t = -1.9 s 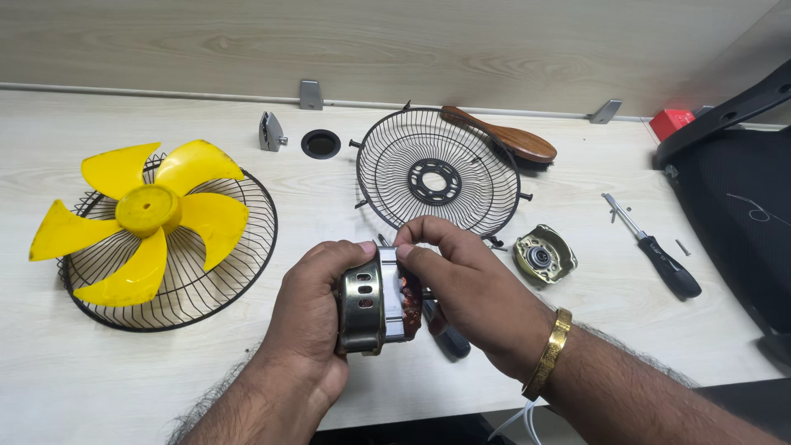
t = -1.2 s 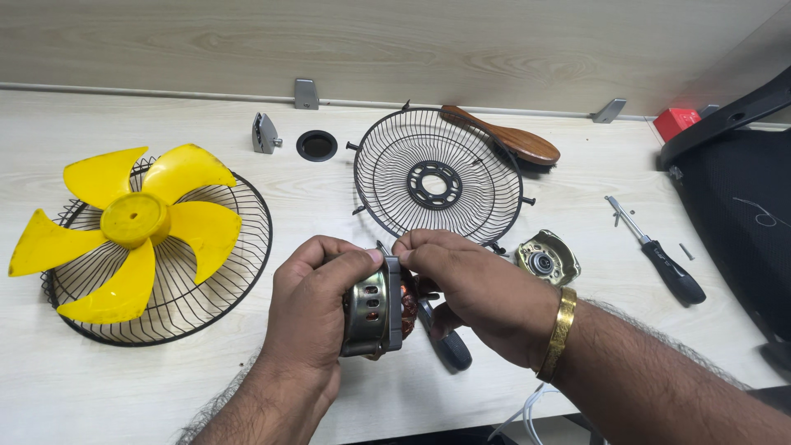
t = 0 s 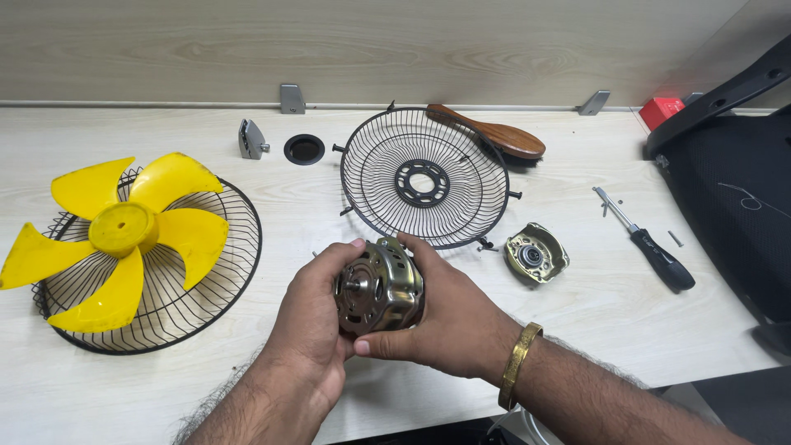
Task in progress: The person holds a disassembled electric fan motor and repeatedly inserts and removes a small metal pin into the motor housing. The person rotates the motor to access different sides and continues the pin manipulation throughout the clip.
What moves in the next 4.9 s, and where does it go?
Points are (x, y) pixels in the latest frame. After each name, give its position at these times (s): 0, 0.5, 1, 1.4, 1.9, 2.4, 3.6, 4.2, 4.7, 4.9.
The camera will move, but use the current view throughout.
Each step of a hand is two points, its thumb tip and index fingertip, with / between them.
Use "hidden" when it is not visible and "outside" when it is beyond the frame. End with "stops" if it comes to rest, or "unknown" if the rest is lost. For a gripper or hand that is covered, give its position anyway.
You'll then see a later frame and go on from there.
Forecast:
metal fan motor with copper windings: (378, 289) (404, 282) (415, 307) (345, 317) (338, 330) (327, 331) (298, 334) (286, 333) (253, 334) (271, 334)
black-handled Phillips screwdriver: (433, 339) (433, 339) (433, 339) (433, 339) (450, 301) (456, 291) (449, 270) stops
left hand: (355, 235)/(375, 265) (367, 240)/(381, 272) (379, 265)/(416, 287) (326, 288)/(350, 299) (319, 301)/(339, 309) (307, 298)/(330, 312) (264, 311)/(312, 328) (248, 313)/(310, 320) (235, 326)/(289, 314) (247, 317)/(302, 315)
right hand: (358, 357)/(398, 237) (383, 332)/(411, 261) (400, 363)/(422, 266) (449, 377)/(454, 297) (475, 385)/(452, 309) (481, 379)/(452, 336) (472, 385)/(463, 284) (480, 406)/(402, 344) (465, 358)/(422, 326) (450, 339)/(425, 326)

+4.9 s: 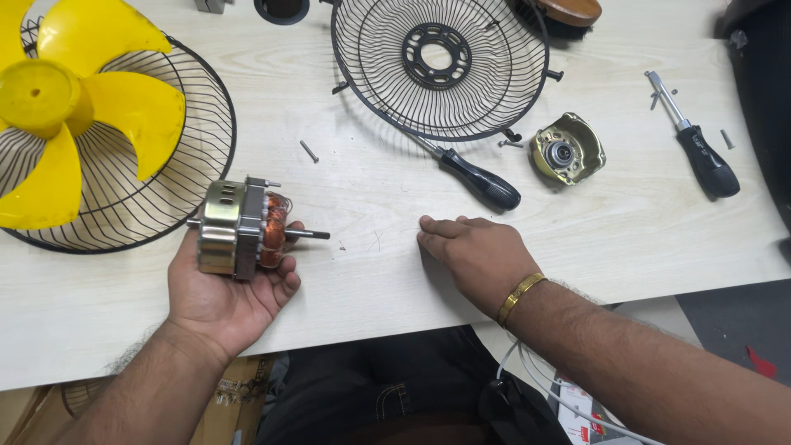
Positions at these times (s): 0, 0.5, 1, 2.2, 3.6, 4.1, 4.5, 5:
metal fan motor with copper windings: (242, 230) (273, 224) (277, 224) (275, 223) (322, 162) (318, 135) (292, 113) (277, 182)
small metal bolt pin: (510, 145) (510, 145) (510, 145) hidden (391, 152) (398, 155) hidden hidden
left hand: (212, 209)/(279, 211) (218, 204)/(291, 218) (237, 210)/(297, 220) (232, 214)/(295, 224) (258, 119)/(307, 128) (245, 80)/(313, 103) (221, 61)/(303, 89) (231, 177)/(297, 178)
right hand: (446, 247)/(420, 231) (441, 230)/(444, 224) (450, 233)/(445, 217) (524, 183)/(525, 191) (402, 157)/(394, 134) (411, 153)/(383, 127) (484, 152)/(469, 112) (445, 257)/(452, 246)

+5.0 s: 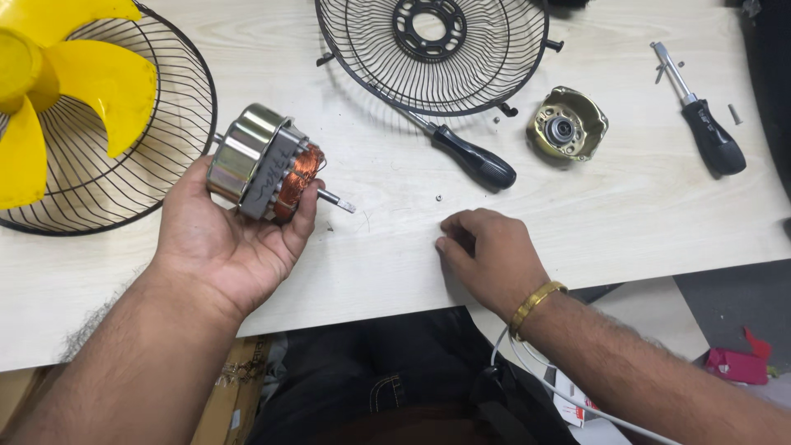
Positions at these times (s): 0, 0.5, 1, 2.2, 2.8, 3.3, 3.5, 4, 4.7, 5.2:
metal fan motor with copper windings: (266, 166) (283, 167) (292, 153) (322, 121) (319, 116) (306, 135) (301, 129) (304, 129) (310, 144) (318, 146)
small metal bolt pin: hidden hidden hidden (352, 114) (356, 100) (345, 128) (345, 124) (345, 122) (340, 134) (347, 137)
tiny metal nut: (439, 198) hidden hidden (408, 99) (391, 99) (373, 119) (367, 125) (367, 123) (358, 139) (362, 143)
left hand: (216, 160)/(286, 161) (240, 158)/(304, 166) (219, 139)/(296, 125) (286, 102)/(350, 80) (296, 88)/(351, 79) (304, 112)/(317, 96) (297, 108)/(288, 87) (301, 110)/(288, 92) (300, 114)/(330, 114) (313, 100)/(345, 103)
right hand: (442, 243)/(449, 232) (447, 220)/(439, 215) (426, 109)/(415, 113) (419, 116)/(413, 80) (402, 115)/(388, 100) (382, 140)/(367, 127) (379, 133)/(367, 124) (368, 140)/(363, 115) (369, 143)/(355, 130) (374, 154)/(361, 128)

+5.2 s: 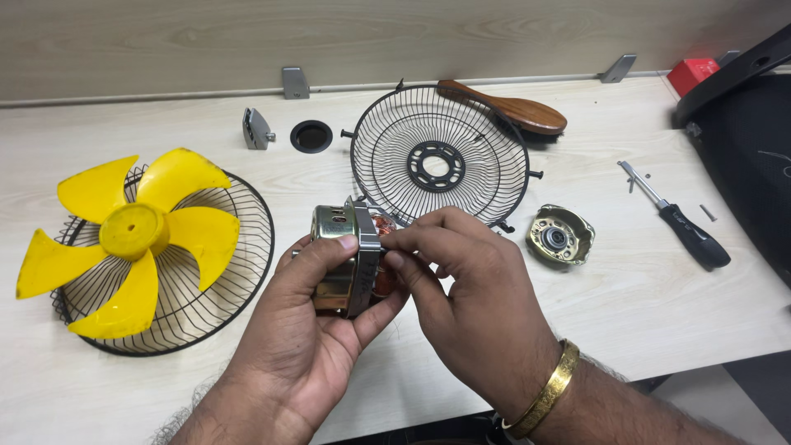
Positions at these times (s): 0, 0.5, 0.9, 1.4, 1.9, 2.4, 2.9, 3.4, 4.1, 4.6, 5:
metal fan motor with copper windings: (352, 258) (374, 253) (387, 254) (387, 258) (386, 263) (379, 266) (374, 266) (377, 262) (386, 269) (387, 274) (392, 273)
small metal bolt pin: (372, 250) (395, 239) (404, 240) (406, 245) (404, 249) (396, 250) (392, 250) (393, 246) (404, 254) stops
tiny metal nut: (383, 251) (409, 240) (418, 240) (421, 247) (416, 249) (413, 251) (405, 253) (405, 247) (418, 255) stops
left hand: (349, 230)/(370, 226) (365, 228)/(391, 231) (379, 229)/(401, 231) (379, 233)/(395, 236) (379, 236)/(401, 236) (369, 241)/(387, 245) (368, 236)/(394, 241) (364, 235)/(391, 237) (377, 244)/(394, 251) (376, 244)/(399, 254) (388, 239)/(414, 244)
right hand: (392, 261)/(382, 244) (415, 258)/(413, 238) (428, 253)/(423, 237) (425, 264)/(424, 240) (425, 263)/(427, 248) (416, 270)/(425, 252) (410, 276)/(411, 248) (401, 289)/(409, 242) (409, 293)/(420, 244) (412, 306)/(423, 258) (419, 310)/(428, 252)

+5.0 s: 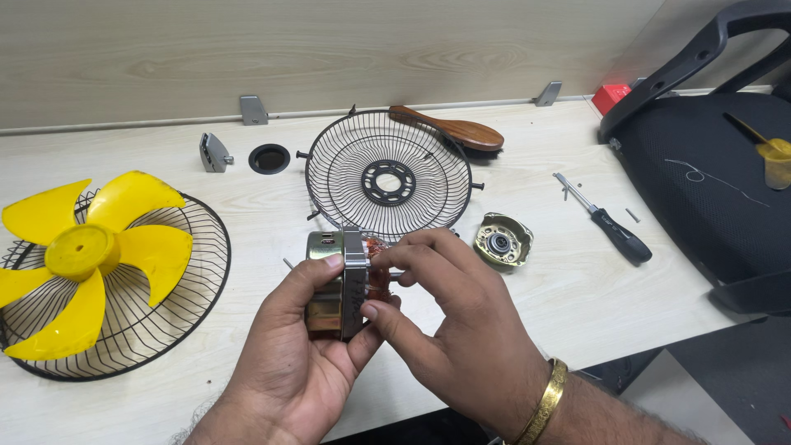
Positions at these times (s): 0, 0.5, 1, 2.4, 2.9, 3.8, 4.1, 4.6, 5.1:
metal fan motor with copper windings: (345, 283) (349, 285) (342, 283) (331, 283) stops
small metal bolt pin: (358, 265) (363, 266) (355, 266) (344, 265) stops
tiny metal nut: (370, 265) (375, 267) (367, 266) (353, 264) stops
left hand: (338, 251)/(366, 255) (334, 258)/(359, 267) (333, 259)/(354, 265) (320, 260)/(340, 265) (320, 253)/(344, 257) (320, 255)/(340, 263) (321, 256)/(343, 264) (322, 262)/(341, 268) (320, 258)/(344, 262)
right hand: (370, 315)/(376, 260) (376, 309)/(379, 260) (377, 283)/(368, 258) (366, 271)/(357, 258) (378, 269)/(359, 257) (420, 279)/(363, 249) (421, 283)/(362, 252) (422, 283)/(363, 255) (416, 292)/(360, 254)

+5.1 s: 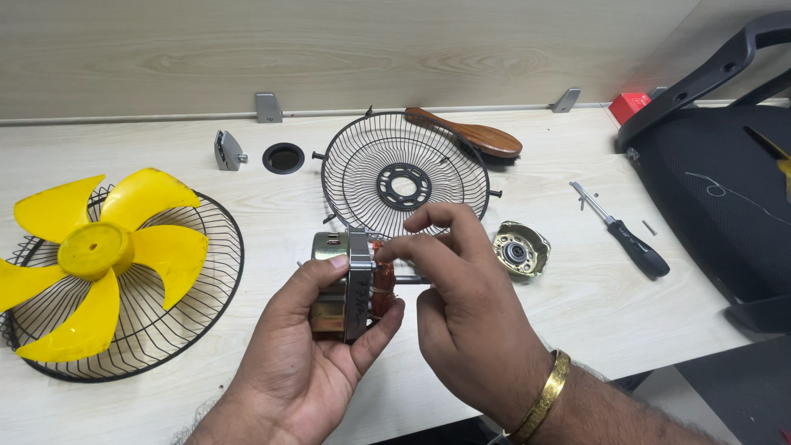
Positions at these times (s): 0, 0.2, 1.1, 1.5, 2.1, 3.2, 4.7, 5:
right hand: (437, 298)/(383, 258) (439, 295)/(382, 256) (427, 295)/(382, 259) (391, 284)/(384, 255) (393, 278)/(392, 267) (389, 285)/(386, 265) stops

